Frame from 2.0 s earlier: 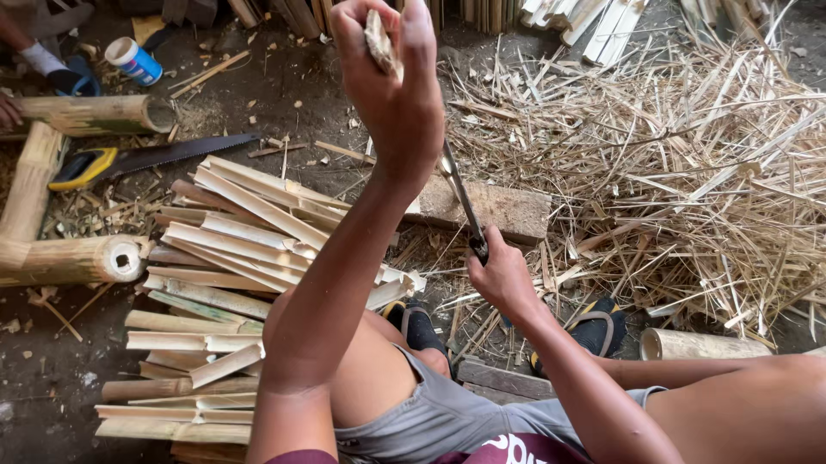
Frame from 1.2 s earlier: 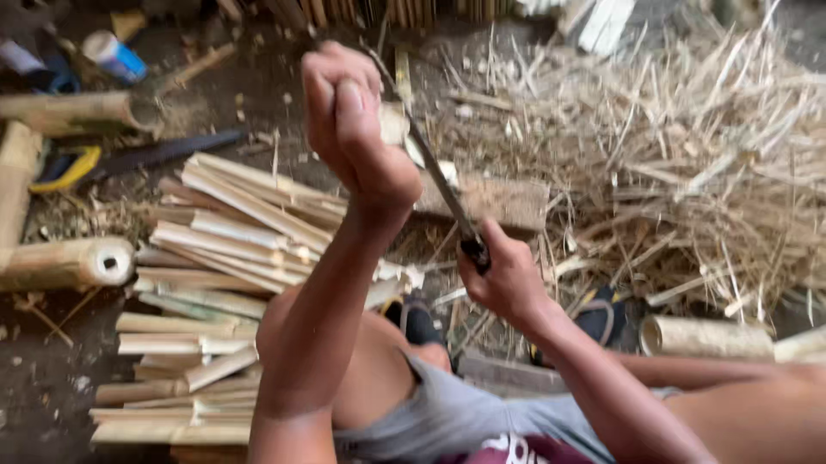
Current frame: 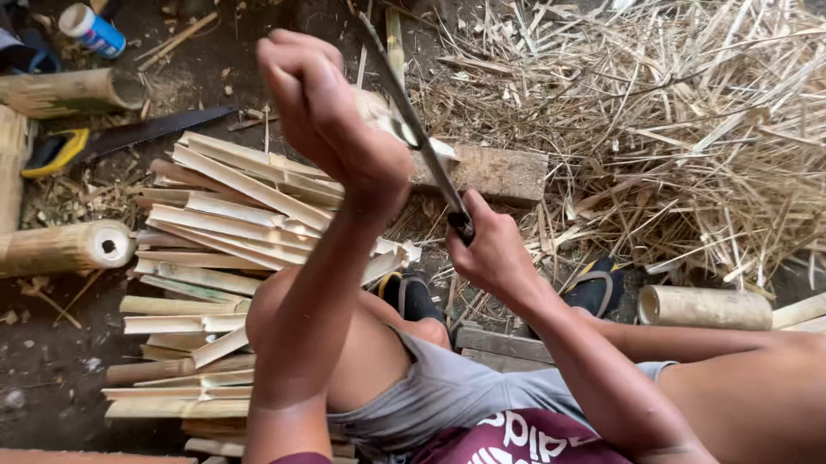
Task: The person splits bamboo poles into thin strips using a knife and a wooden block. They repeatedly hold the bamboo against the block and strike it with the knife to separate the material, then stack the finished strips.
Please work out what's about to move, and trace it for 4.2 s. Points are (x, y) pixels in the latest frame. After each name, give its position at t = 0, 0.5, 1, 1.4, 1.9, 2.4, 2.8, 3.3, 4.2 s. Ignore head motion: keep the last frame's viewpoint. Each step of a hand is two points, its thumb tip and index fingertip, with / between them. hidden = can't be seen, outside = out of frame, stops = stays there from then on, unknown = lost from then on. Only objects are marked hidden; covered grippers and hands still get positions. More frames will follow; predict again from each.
long knife with dark handle: (429, 155) (420, 165) (411, 182) (402, 172) (448, 173) (430, 174) (441, 162) (453, 167) (430, 189)
split bamboo strip: (377, 113) (351, 116) (340, 121) (321, 112) (362, 128) (389, 157) (352, 133) (341, 130) (389, 142)
left hand: (316, 91)/(331, 94) (289, 77)/(303, 89) (262, 86)/(275, 101) (229, 80)/(252, 93) (292, 91)/(304, 86) (317, 126)/(314, 117) (293, 112)/(292, 107) (271, 91)/(274, 78) (272, 104)/(325, 153)
right hand: (448, 235)/(461, 228) (454, 242)/(459, 236) (440, 230)/(446, 225) (442, 235)/(449, 225) (473, 238)/(478, 231) (446, 247)/(457, 227) (462, 224)/(473, 207) (467, 218)/(473, 202) (464, 259)/(476, 245)

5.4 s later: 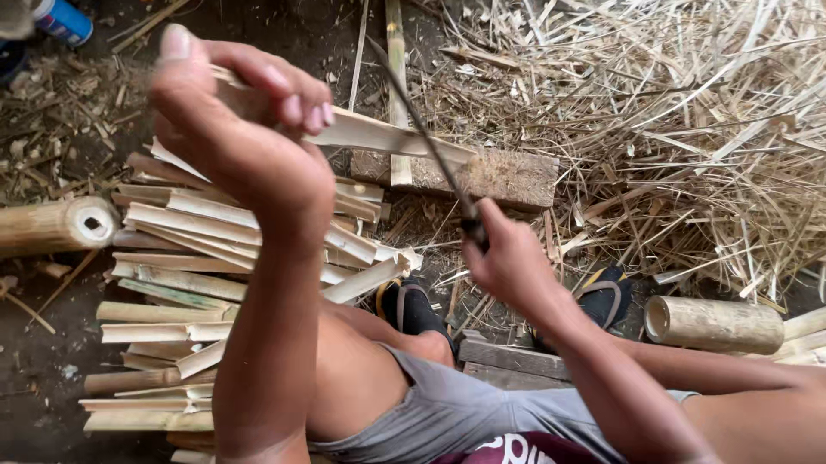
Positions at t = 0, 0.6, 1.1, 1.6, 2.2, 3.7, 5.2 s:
long knife with dark handle: (445, 170) (442, 182) (390, 157) (452, 170) (498, 198) (450, 151) (510, 205)
split bamboo strip: (342, 129) (330, 125) (327, 105) (329, 122) (336, 77) (367, 79) (395, 155)
left hand: (173, 70)/(270, 106) (131, 70)/(221, 103) (128, 34)/(247, 70) (142, 35)/(240, 107) (283, 16)/(281, 3) (326, 10)/(297, 33) (393, 68)/(400, 61)
right hand: (476, 248)/(484, 239) (460, 228)/(463, 223) (433, 237)/(441, 215) (480, 245)/(484, 229) (503, 238)/(510, 237) (467, 237)/(472, 232) (510, 247)/(519, 242)

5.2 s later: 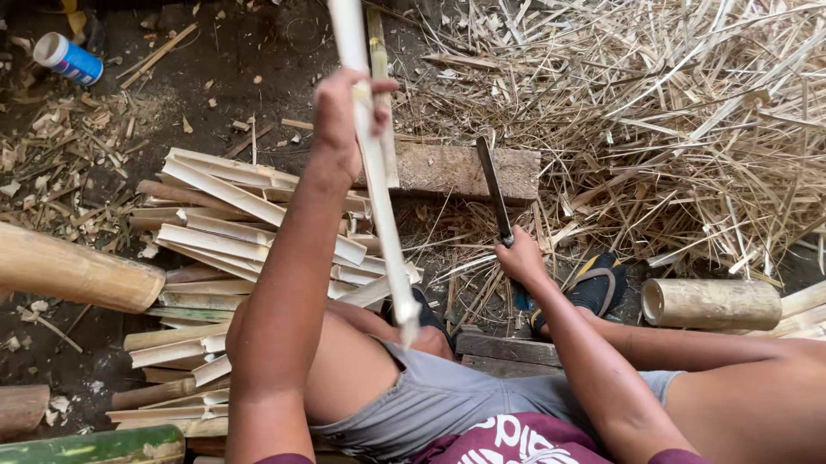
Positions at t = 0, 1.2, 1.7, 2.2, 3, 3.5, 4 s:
long knife with dark handle: (497, 204) (419, 179) (448, 183) (445, 179) (410, 168) (402, 173) (448, 181)
split bamboo strip: (372, 161) (320, 139) (333, 137) (333, 133) (238, 104) (303, 140) (300, 137)
left hand: (361, 81)/(368, 73) (236, 78)/(273, 106) (273, 87)/(305, 123) (268, 76)/(296, 108) (256, 70)/(299, 116) (199, 83)/(251, 121) (185, 71)/(228, 113)
right hand: (500, 245)/(509, 239) (446, 236)/(451, 232) (460, 231)/(466, 221) (459, 226)/(463, 219) (423, 224)/(437, 225) (428, 236)/(437, 228) (456, 223)/(466, 211)

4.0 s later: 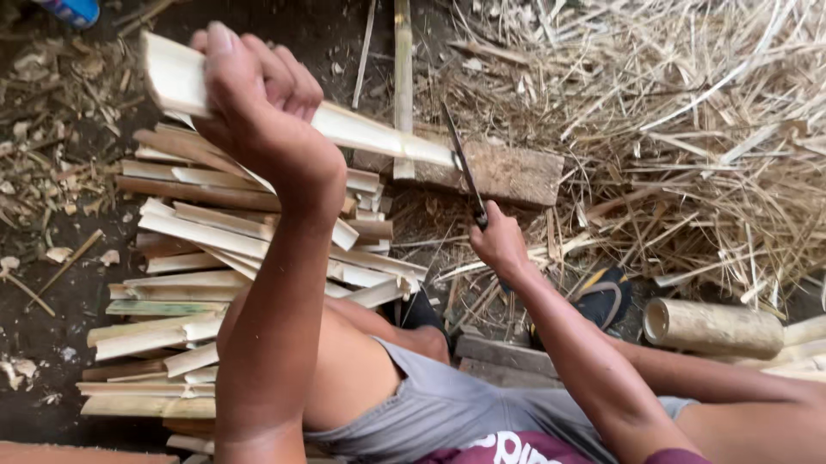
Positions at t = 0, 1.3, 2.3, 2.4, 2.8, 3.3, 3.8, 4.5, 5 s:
long knife with dark handle: (469, 178) (465, 179) (491, 196) (487, 195) (432, 163) (461, 170) (473, 188) (604, 125) outside
split bamboo strip: (338, 126) (422, 131) (358, 119) (342, 118) (402, 74) (390, 80) (380, 83) (514, 43) outside
left hand: (217, 39)/(260, 92) (325, 58)/(338, 128) (220, 20)/(271, 86) (236, 21)/(265, 50) (360, 34)/(325, 46) (359, 22)/(321, 31) outside (491, 119)/(482, 116) (757, 303)/(768, 275)
right hand: (472, 223)/(484, 211) (473, 246)/(484, 243) (494, 235)/(502, 222) (495, 235)/(504, 215) (467, 245)/(478, 242) (483, 243)/(484, 230) (481, 236)/(485, 215) (629, 182)/(628, 172) (811, 341)/(813, 348)

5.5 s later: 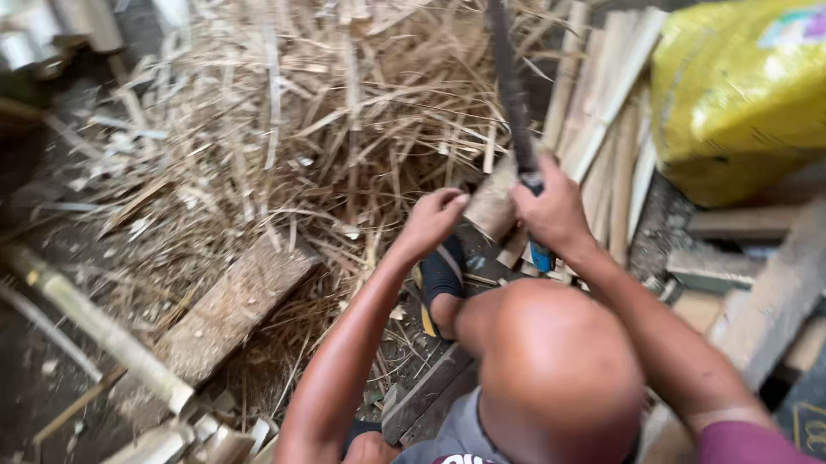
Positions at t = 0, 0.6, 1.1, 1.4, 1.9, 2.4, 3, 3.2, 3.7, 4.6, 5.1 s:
long knife with dark handle: (515, 116) (188, 338) (188, 346) (188, 352) (175, 362) (236, 352) (170, 442) outside (178, 450) (261, 338) (171, 439)
split bamboo strip: (101, 329) (118, 348) (37, 427) outside outside outside outside outside outside outside outside
left hand: (466, 197)/(461, 191) (221, 355)/(183, 370) outside outside outside outside outside outside outside outside outside
right hand: (511, 182)/(521, 173) (244, 351)/(243, 334) (252, 370)/(257, 362) (264, 380)/(262, 369) (270, 393)/(279, 381) (310, 363)/(303, 345) (285, 456)/(291, 438) outside (281, 446)/(276, 430) (330, 355)/(330, 344) (285, 452)/(287, 433)

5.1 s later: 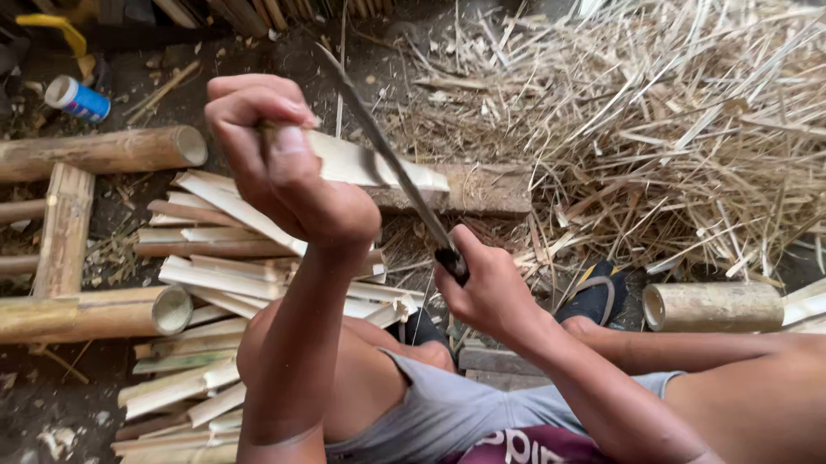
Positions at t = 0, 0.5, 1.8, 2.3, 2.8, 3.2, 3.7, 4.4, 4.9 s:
long knife with dark handle: (405, 183) (435, 195) (474, 206) (423, 182) (439, 182) (447, 186) (474, 208) (441, 203) (404, 203)
split bamboo strip: (342, 161) (346, 162) (311, 134) (362, 160) (330, 156) (310, 153) (315, 166) (321, 161) (304, 157)
left hand: (288, 138)/(288, 123) (291, 140)/(286, 126) (136, 83)/(227, 70) (230, 113)/(297, 144) (170, 99)/(248, 125) (108, 100)/(198, 118) (139, 106)/(217, 124) (155, 111)/(230, 118) (120, 109)/(196, 117)
right hand: (446, 266)/(457, 258) (448, 249)/(460, 235) (485, 249)/(491, 241) (454, 260)/(466, 255) (473, 248)/(476, 240) (473, 237)/(475, 232) (489, 241)/(490, 225) (461, 258)/(464, 246) (436, 251)/(442, 237)

